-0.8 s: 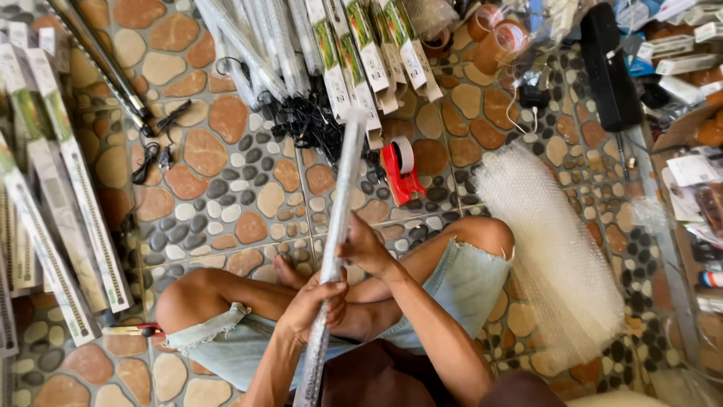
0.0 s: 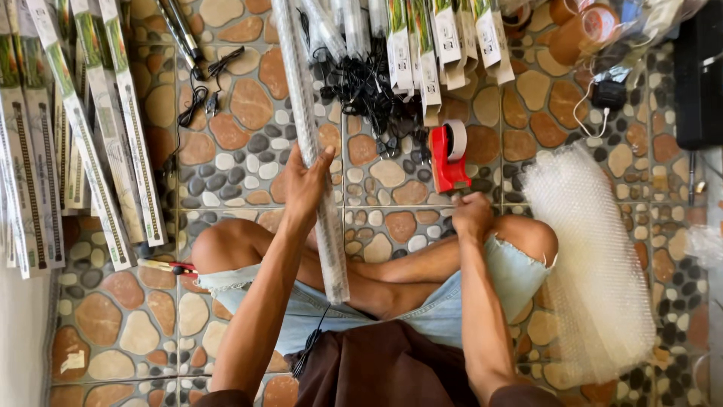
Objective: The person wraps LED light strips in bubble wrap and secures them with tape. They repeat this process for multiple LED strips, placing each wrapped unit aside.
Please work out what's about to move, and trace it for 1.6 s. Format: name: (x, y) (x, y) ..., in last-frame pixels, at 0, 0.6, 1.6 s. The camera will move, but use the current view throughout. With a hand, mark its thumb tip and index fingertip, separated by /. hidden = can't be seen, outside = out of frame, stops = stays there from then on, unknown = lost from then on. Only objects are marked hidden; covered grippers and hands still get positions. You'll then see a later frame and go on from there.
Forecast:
left hand: (332, 145)/(321, 154) (332, 155)/(330, 178) (328, 176)/(325, 177)
right hand: (456, 196)/(462, 198) (337, 253)/(340, 228) (393, 87)/(397, 75)

